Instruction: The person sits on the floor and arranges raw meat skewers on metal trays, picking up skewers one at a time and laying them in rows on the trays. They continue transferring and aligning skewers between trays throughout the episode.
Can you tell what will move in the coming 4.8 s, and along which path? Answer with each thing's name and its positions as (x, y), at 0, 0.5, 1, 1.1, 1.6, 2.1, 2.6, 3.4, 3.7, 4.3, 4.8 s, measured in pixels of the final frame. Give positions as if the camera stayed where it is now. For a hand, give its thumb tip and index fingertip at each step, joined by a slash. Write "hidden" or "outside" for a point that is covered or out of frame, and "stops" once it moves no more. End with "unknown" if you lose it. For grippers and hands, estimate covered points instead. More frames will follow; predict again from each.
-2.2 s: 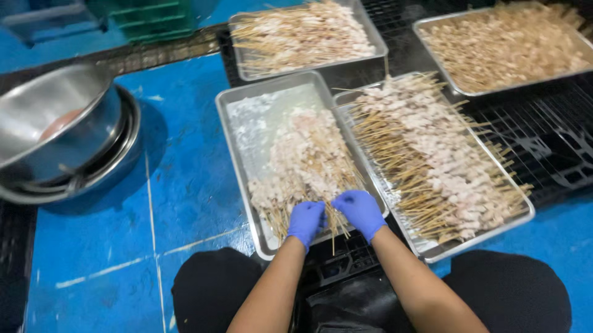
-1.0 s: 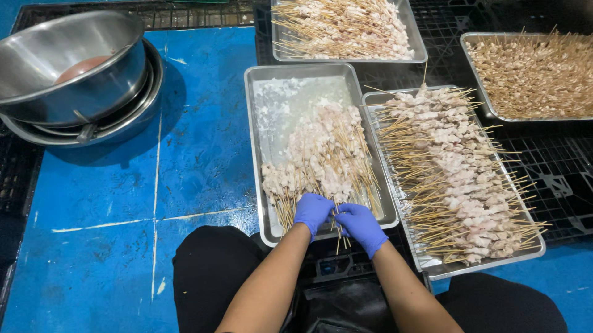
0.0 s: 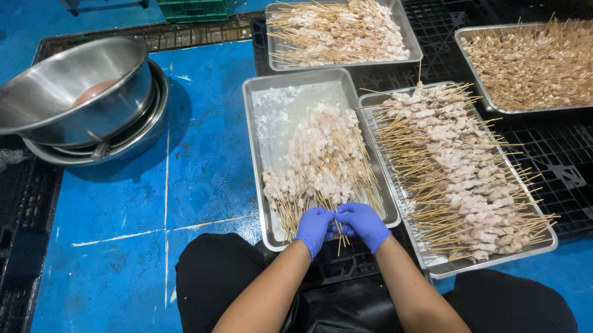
small bunch of raw meat skewers: (320, 187) (321, 190) (322, 184) (320, 180) (314, 173) (317, 177) (313, 184) (305, 163) (301, 159) (343, 177) (426, 174)
left hand: (334, 214)/(334, 216) (343, 214)/(344, 218) (333, 199)/(337, 201) (328, 196)/(333, 196) (313, 195)/(318, 191) (317, 208)/(323, 205) (319, 208)/(323, 212) (316, 188)/(322, 189) (313, 185)/(319, 187) (340, 208)/(349, 205) (358, 211)/(366, 217)
right hand: (338, 215)/(336, 214) (345, 206)/(342, 197) (343, 210)/(342, 200) (339, 217)/(338, 208) (330, 212)/(329, 207) (322, 215)/(320, 210) (324, 220)/(323, 217) (333, 244)/(338, 254) (343, 248)/(344, 252) (343, 221)/(337, 224) (309, 302)/(310, 291)

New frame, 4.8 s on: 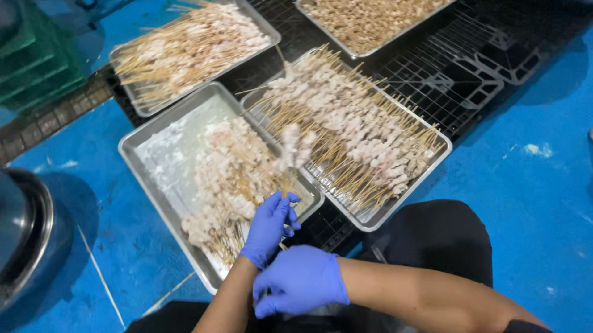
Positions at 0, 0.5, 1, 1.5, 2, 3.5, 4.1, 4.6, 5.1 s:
small bunch of raw meat skewers: (295, 152) (364, 143) (358, 145) (358, 145) hidden hidden hidden hidden hidden
raw meat skewer: hidden hidden hidden hidden (263, 204) (276, 162) (329, 127) hidden hidden
raw meat skewer: hidden hidden hidden hidden (285, 194) (334, 139) (358, 144) hidden hidden
left hand: (286, 201)/(296, 202) (325, 173)/(332, 178) (322, 168)/(315, 161) (236, 215)/(235, 216) (283, 229)/(285, 232) (281, 202)/(289, 203) (316, 144)/(313, 143) (295, 150)/(285, 142) (245, 224)/(240, 225)
right hand: (262, 316)/(265, 303) (261, 325)/(254, 327) (258, 320)/(253, 322) (284, 294)/(297, 288) (297, 246)/(303, 236) (316, 188)/(315, 189) (331, 197)/(328, 200) (285, 264)/(282, 270) (284, 209)/(286, 206)

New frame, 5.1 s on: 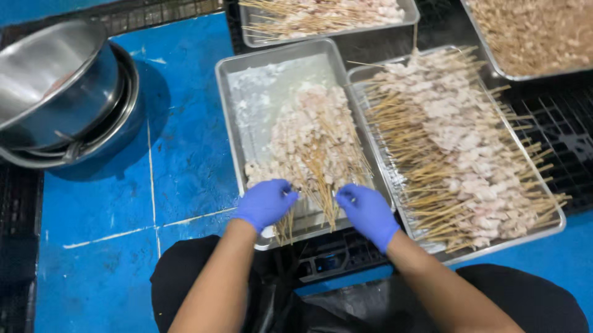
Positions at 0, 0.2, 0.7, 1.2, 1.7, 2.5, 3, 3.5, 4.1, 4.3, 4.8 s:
large bunch of raw meat skewers: hidden hidden (366, 111) (370, 112) (359, 108) (366, 147) (338, 166) (327, 149) (330, 145) (328, 136) (322, 134)
left hand: (297, 194)/(289, 191) (328, 206)/(317, 205) (371, 224)/(366, 226) (382, 227)/(380, 229) (394, 217)/(383, 219) (385, 180)/(396, 202) (348, 194)/(351, 206) (328, 184)/(335, 188) (325, 181)/(334, 185) (315, 178)/(324, 180) (317, 176)/(324, 176)
right hand: (337, 197)/(339, 195) (343, 155)/(349, 151) (355, 138)/(361, 129) (368, 144)/(372, 141) (366, 113)/(364, 122) (399, 176)/(393, 188) (352, 204)/(351, 188) (334, 193)/(339, 172) (335, 193)/(329, 186) (351, 178)/(349, 176) (344, 182)/(341, 182)

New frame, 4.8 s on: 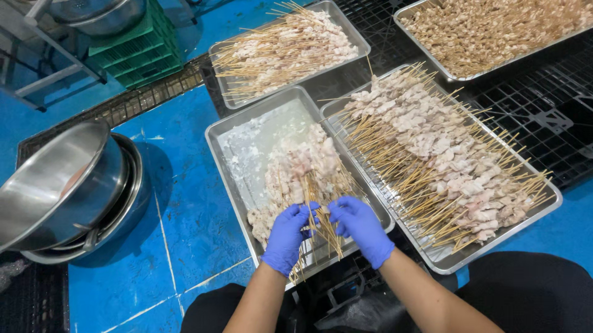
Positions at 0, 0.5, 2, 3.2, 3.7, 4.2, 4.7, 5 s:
large bunch of raw meat skewers: (303, 170) (321, 169) (331, 174) (328, 180) (336, 177) (339, 180) (325, 182) (324, 186)
left hand: (307, 209)/(315, 207) (320, 211)/(326, 208) (326, 212)/(332, 213) (318, 208)/(326, 204) (322, 210)/(328, 209) (326, 212)/(328, 218) (306, 205)/(315, 201) (307, 210)/(317, 206)
right hand: (333, 208)/(332, 208) (327, 218)/(328, 218) (329, 222)/(328, 224) (320, 230)/(319, 232) (331, 224)/(328, 224) (329, 225)/(326, 224) (323, 233)/(318, 230) (317, 240)/(312, 237)

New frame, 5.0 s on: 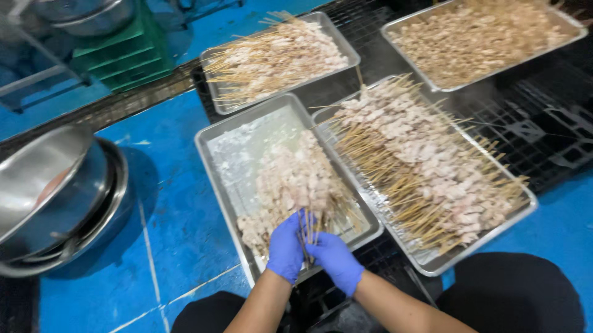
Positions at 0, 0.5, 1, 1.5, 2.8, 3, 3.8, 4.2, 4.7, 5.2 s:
large bunch of raw meat skewers: (313, 192) (317, 190) (366, 90) (388, 117) (377, 116) (376, 116) (368, 119) stops
raw meat skewer: hidden hidden hidden hidden hidden (326, 196) (321, 135) (352, 118) (355, 109) (356, 115)
left hand: (296, 216)/(306, 213) (300, 211)/(314, 213) (310, 213)/(321, 207) (325, 226)/(336, 221) (320, 222)/(331, 217) (318, 223)/(330, 217) (316, 152)/(314, 153) (334, 136)/(328, 137) (330, 131)/(331, 133) (328, 130)/(334, 122)
right hand: (305, 246)/(300, 243) (309, 245)/(304, 242) (337, 108)/(333, 108) (343, 124)/(350, 125) (344, 119)/(335, 120) (345, 125)/(334, 126) (406, 278)/(397, 270) (431, 320)/(421, 306) unknown

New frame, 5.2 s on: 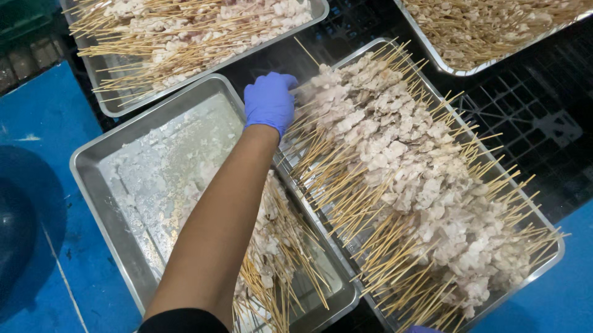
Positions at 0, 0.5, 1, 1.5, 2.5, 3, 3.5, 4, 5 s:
few raw meat skewers: hidden hidden hidden (303, 124) (311, 153) (292, 182) (285, 180) stops
left hand: (287, 95)/(295, 84) (199, 123)/(199, 110) (219, 256)/(213, 238) (269, 236)/(260, 230) (296, 224)/(284, 226) (304, 226)/(302, 232) (306, 231)/(310, 237) (317, 236)/(314, 239) (283, 215)/(288, 223)
right hand: outside (391, 321)/(381, 301) (331, 243)/(333, 232) (328, 160)/(333, 155) (346, 196)/(347, 208) (316, 231)/(322, 224) (311, 216)/(312, 212) (313, 211)/(314, 214) (306, 226)/(308, 220)

